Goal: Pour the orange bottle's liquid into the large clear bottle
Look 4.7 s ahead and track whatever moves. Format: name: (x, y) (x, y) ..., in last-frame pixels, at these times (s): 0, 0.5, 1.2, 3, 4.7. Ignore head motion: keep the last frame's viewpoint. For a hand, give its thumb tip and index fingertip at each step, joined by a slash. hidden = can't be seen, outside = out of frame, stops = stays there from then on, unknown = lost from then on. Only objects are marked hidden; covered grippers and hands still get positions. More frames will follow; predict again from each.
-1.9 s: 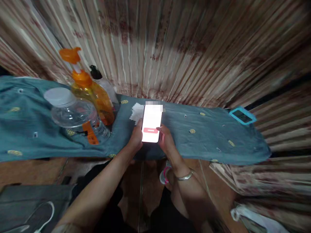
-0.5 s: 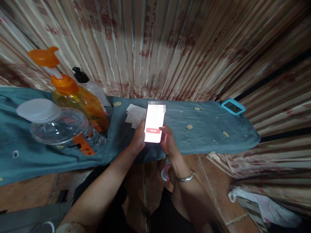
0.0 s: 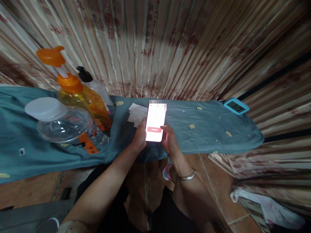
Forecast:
right hand: (160, 127)/(160, 123) (160, 126)/(159, 124) (161, 125)/(160, 124) (161, 121)/(160, 121) (162, 120)/(162, 121)

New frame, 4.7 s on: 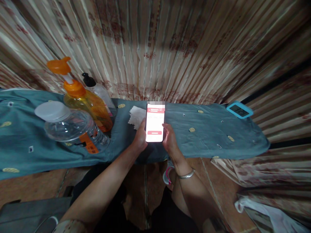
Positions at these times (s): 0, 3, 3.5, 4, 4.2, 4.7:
smartphone: (155, 122) (233, 129) (237, 133) (234, 135) stops
left hand: (146, 115)/(152, 117) (145, 116)/(148, 117) (148, 123)/(149, 123) unknown
right hand: (161, 123)/(161, 124) (226, 133)/(235, 129) (213, 126)/(229, 122) (162, 135)/(163, 123) (162, 135)/(162, 125) (163, 136)/(162, 126)

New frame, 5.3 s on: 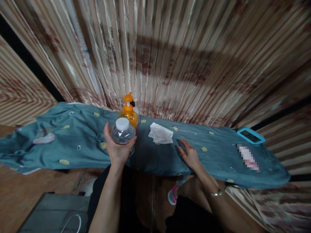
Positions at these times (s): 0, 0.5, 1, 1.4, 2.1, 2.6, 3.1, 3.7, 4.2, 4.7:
large clear plastic bottle: (123, 135) (148, 134) (140, 138) (144, 140) (146, 139) (147, 139) (149, 139) stops
white bottle cap: (122, 124) (152, 124) hidden hidden (151, 127) stops
left hand: (136, 136)/(109, 122) (157, 140)/(139, 121) (152, 142)/(136, 125) (155, 145)/(143, 127) (156, 144)/(141, 124) (157, 143)/(142, 125) stops
right hand: (178, 147)/(177, 140) (148, 123)/(147, 111) (137, 121)/(135, 122) (142, 126)/(136, 125) (142, 131)/(151, 128) (146, 132)/(145, 125) (149, 133)/(150, 129) (146, 131)/(149, 124) (148, 132)/(148, 127) (147, 134)/(146, 124)

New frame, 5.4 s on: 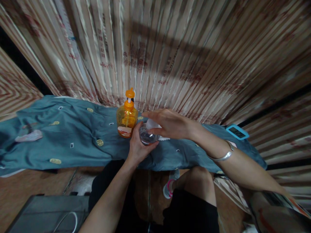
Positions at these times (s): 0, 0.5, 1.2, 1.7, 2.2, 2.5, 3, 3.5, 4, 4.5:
white bottle cap: (152, 124) (153, 123) (151, 124) (159, 120) (173, 146) (174, 144) (174, 143) (181, 145) (186, 145) hidden
left hand: (157, 141)/(142, 123) (156, 140)/(142, 123) (156, 140)/(141, 122) (157, 141)/(141, 122) (156, 145)/(132, 122) (153, 144)/(138, 127) (150, 140)/(135, 127) (150, 141)/(135, 127) (152, 142)/(134, 127) (151, 142)/(131, 126)
right hand: (149, 130)/(145, 121) (148, 128)/(147, 119) (150, 127)/(147, 127) (157, 125)/(150, 117) (171, 147)/(169, 143) (172, 145)/(171, 140) (171, 145)/(171, 139) (179, 146)/(179, 142) (184, 146)/(185, 142) (155, 119)/(156, 111)

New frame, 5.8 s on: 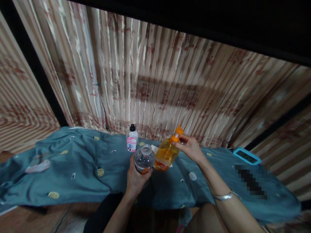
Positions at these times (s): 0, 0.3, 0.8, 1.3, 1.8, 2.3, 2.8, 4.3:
orange bottle: (166, 155) (171, 165) (170, 164) (173, 163) stops
orange pump dispenser top: (177, 135) (182, 145) (178, 144) (186, 145) (181, 143) (181, 141) (181, 143) (181, 143)
left hand: (148, 167)/(137, 153) (147, 165)/(134, 151) (150, 168)/(123, 148) (173, 171)/(161, 150) (177, 167)/(167, 153) (179, 168)/(168, 153) stops
right hand: (172, 143)/(171, 141) (177, 152)/(175, 150) (172, 152)/(172, 149) (176, 153)/(177, 151) (172, 149)/(171, 149) (176, 149)/(176, 145) stops

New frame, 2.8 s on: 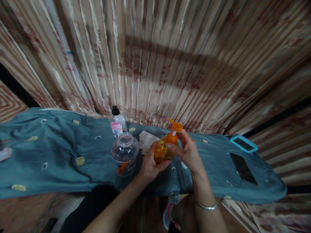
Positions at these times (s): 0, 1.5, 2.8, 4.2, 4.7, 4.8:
orange pump dispenser top: (173, 133) (173, 133) (175, 133) (224, 124) (243, 109) (249, 112)
right hand: (165, 142)/(169, 133) (166, 141)/(169, 135) (166, 141)/(171, 134) (216, 130)/(216, 122) (235, 113)/(234, 109) (235, 117)/(239, 113)

